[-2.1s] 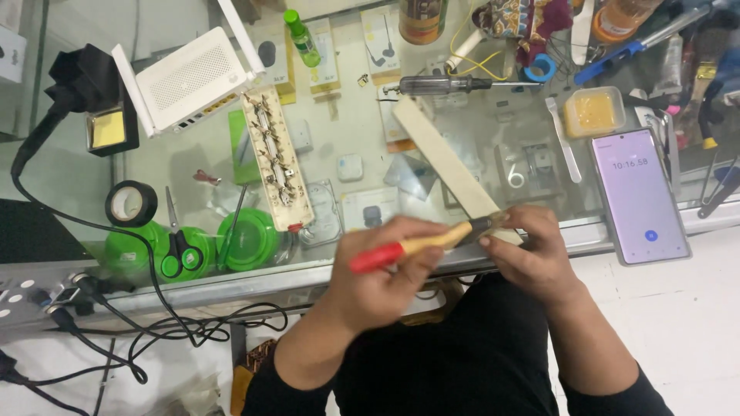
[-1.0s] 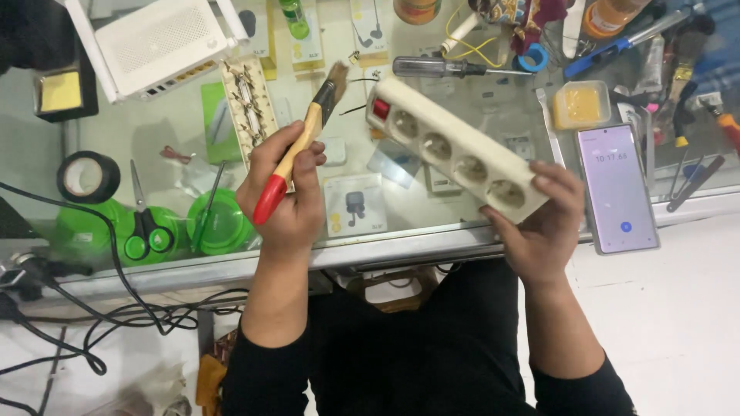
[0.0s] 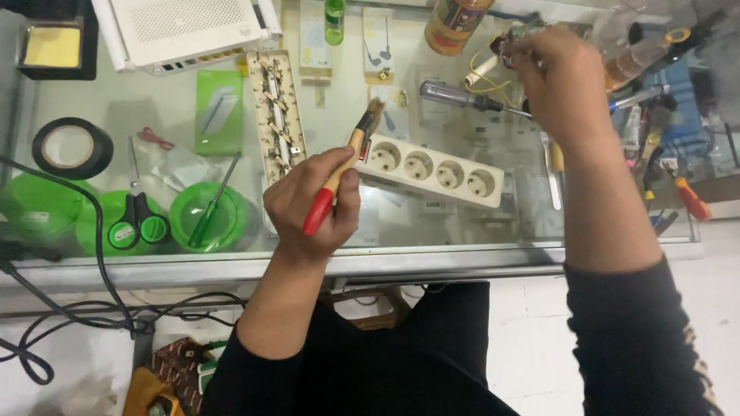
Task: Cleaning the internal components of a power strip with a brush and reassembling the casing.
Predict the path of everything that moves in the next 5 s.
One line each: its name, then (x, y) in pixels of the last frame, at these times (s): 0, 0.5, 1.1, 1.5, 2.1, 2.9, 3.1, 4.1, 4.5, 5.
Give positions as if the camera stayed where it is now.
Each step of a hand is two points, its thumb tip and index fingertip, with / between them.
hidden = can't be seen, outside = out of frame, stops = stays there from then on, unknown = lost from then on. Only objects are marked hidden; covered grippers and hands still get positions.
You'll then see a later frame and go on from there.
paintbrush with red-tipped wooden handle: (347, 162) (334, 159) (326, 153) (309, 187) (281, 204) (408, 81) (434, 84) (348, 53) (345, 67) (384, 56)
small green flip-top bottle: (334, 20) (334, 20) (334, 20) (334, 20) (341, 73) (474, 76) (462, 86) (483, 116) (472, 128) (474, 143)
left hand: (350, 170)/(347, 151) (335, 164)/(340, 152) (328, 159)/(328, 149) (315, 169)/(315, 172) (277, 180)/(283, 188) (401, 78)/(440, 43) (457, 81)/(485, 24) (384, 37)/(399, 27) (343, 20)/(366, 19) (404, 59)/(409, 51)
right hand: (517, 54)/(508, 51) (493, 17)/(508, 23) (397, 90)/(401, 90) (339, 21)/outside (317, 68)/(317, 28) (465, 105)/(473, 48) (469, 111)/(447, 65) (482, 134)/(484, 110) (469, 144)/(462, 120) (473, 156)/(456, 136)

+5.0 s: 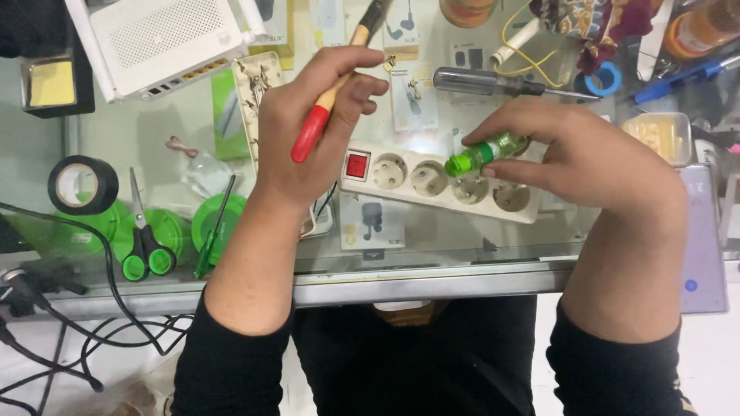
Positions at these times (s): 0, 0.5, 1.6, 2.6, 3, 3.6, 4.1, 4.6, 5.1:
paintbrush with red-tipped wooden handle: (342, 79) (342, 77) (346, 71) (381, 130) (414, 122) (414, 120) (381, 101) (420, 116) (424, 127)
white power strip cover with red switch: (439, 183) (439, 183) (439, 183) (437, 185) (455, 186) (451, 183) (457, 142) (463, 172) (461, 176)
small green flip-top bottle: (490, 154) (443, 164) (439, 159) (500, 130) (532, 122) (558, 128) (604, 209) (561, 209) (519, 202)
left hand: (364, 83)/(379, 63) (363, 83)/(375, 65) (364, 84)/(373, 63) (392, 225)/(396, 154) (388, 160)/(416, 150) (375, 178)/(420, 147) (400, 185)/(397, 127) (379, 159)/(426, 155) (385, 155)/(430, 161)
right hand: (489, 172)/(467, 146) (453, 181)/(429, 155) (449, 181)/(425, 153) (499, 160)/(494, 125) (526, 152)/(530, 109) (554, 145)/(564, 118) (594, 219)/(611, 193) (544, 219)/(560, 189) (524, 210)/(518, 184)

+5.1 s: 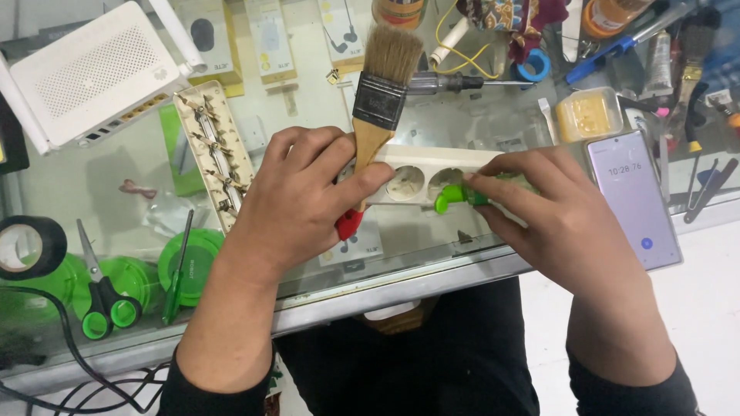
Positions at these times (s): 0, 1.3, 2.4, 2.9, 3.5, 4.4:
paintbrush with red-tipped wooden handle: (371, 136) (365, 136) (355, 145) (351, 145) (335, 137) (340, 144)
white power strip cover with red switch: (419, 178) (422, 179) (413, 177) (416, 191) (425, 176) (404, 201)
small green flip-top bottle: (472, 195) (516, 201) (415, 202) (473, 197) (639, 153) (526, 129)
left hand: (339, 170)/(382, 168) (353, 175)/(380, 170) (364, 184)/(366, 174) (387, 211)/(362, 172) (379, 209)/(347, 164) (360, 236)/(353, 170)
right hand: (482, 201)/(470, 177) (518, 212)/(521, 179) (410, 209)/(412, 184) (453, 211)/(465, 174) (656, 157)/(695, 95) (530, 157)/(614, 85)

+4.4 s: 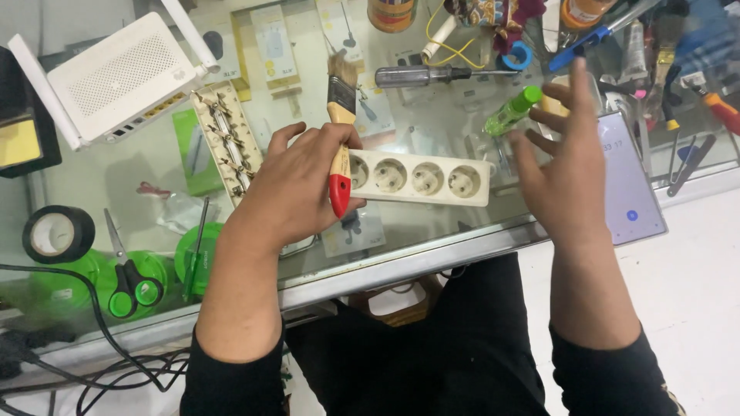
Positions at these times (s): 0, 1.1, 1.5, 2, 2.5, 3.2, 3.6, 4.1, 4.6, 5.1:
paintbrush with red-tipped wooden handle: (341, 127) (464, 186) (497, 230) (512, 232) (480, 207) (499, 201) (498, 206) (495, 189) (493, 163) (531, 174)
white power strip cover with red switch: (400, 177) (325, 165) (388, 175) (371, 175) (335, 172) (342, 170) (339, 174) (350, 175) (352, 176) (368, 185)
left hand: (361, 213)/(353, 150) (474, 185)/(459, 178) (482, 196)/(481, 197) (523, 239)/(484, 217) (471, 202)/(479, 191) (488, 201)/(484, 191) (499, 215)/(485, 190) (510, 190)/(473, 198) (526, 168)/(477, 193) (563, 197)/(484, 184)
right hand: (514, 134)/(581, 61) (458, 213)/(473, 170) (482, 197)/(471, 172) (486, 194)/(477, 175) (459, 224)/(481, 165) (455, 220)/(483, 163) (453, 223)/(484, 162) (464, 223)/(483, 162) (452, 234)/(484, 171) (457, 227)/(487, 177)

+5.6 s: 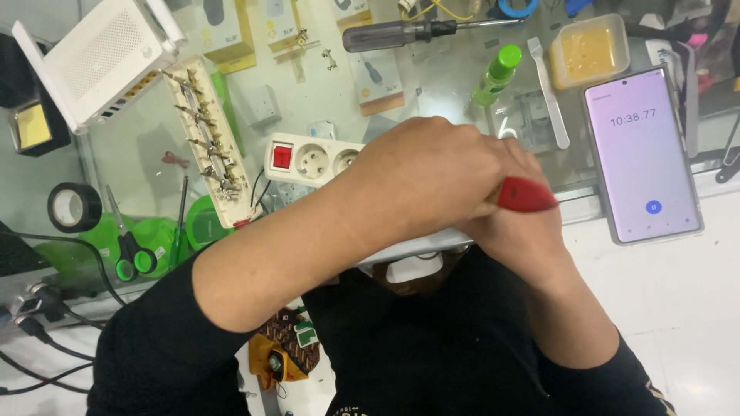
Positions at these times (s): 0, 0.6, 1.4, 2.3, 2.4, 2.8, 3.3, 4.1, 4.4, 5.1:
paintbrush with red-tipped wooden handle: (499, 196) (407, 231) (441, 151) (399, 214) (406, 219) (412, 238) (363, 192) (396, 229) (396, 208) (415, 162)
white power strip cover with red switch: (345, 162) (366, 158) (310, 159) (412, 170) (428, 171) (364, 163) (390, 173) (369, 163) (429, 182) (406, 187)
left hand: (497, 194)/(474, 180) (387, 208)/(417, 222) (472, 162)/(424, 175) (368, 200)/(429, 227) (383, 206)/(400, 223) (398, 220)/(431, 201) (377, 207)/(399, 201) (364, 222)/(381, 221) (371, 199)/(380, 205) (426, 184)/(415, 168)
right hand: (442, 202)/(468, 165) (427, 215)/(460, 140) (426, 217)/(464, 141) (427, 209)/(460, 136) (423, 214)/(461, 135) (437, 214)/(461, 136) (424, 216)/(440, 151) (424, 218)/(436, 150) (423, 216)/(435, 152) (424, 217)/(443, 157)

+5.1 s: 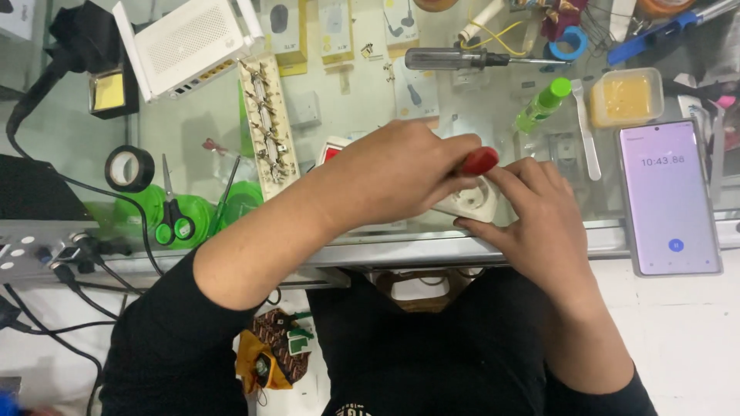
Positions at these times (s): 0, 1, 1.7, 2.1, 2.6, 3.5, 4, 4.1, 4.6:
paintbrush with red-tipped wooden handle: (468, 165) (456, 164) (379, 165) (426, 239) (378, 187) (409, 238) (382, 175) (367, 198) (466, 265)
white power strip cover with red switch: (445, 194) (446, 194) (418, 188) (414, 184) (415, 178) (416, 181) (417, 176) (415, 178) (413, 184)
left hand: (476, 185)/(466, 171) (473, 186)/(443, 182) (407, 167)/(392, 166) (420, 214)/(429, 223) (399, 171)/(406, 185) (406, 218)/(414, 222) (396, 158)/(419, 175) (370, 178)/(402, 187) (474, 248)/(461, 260)

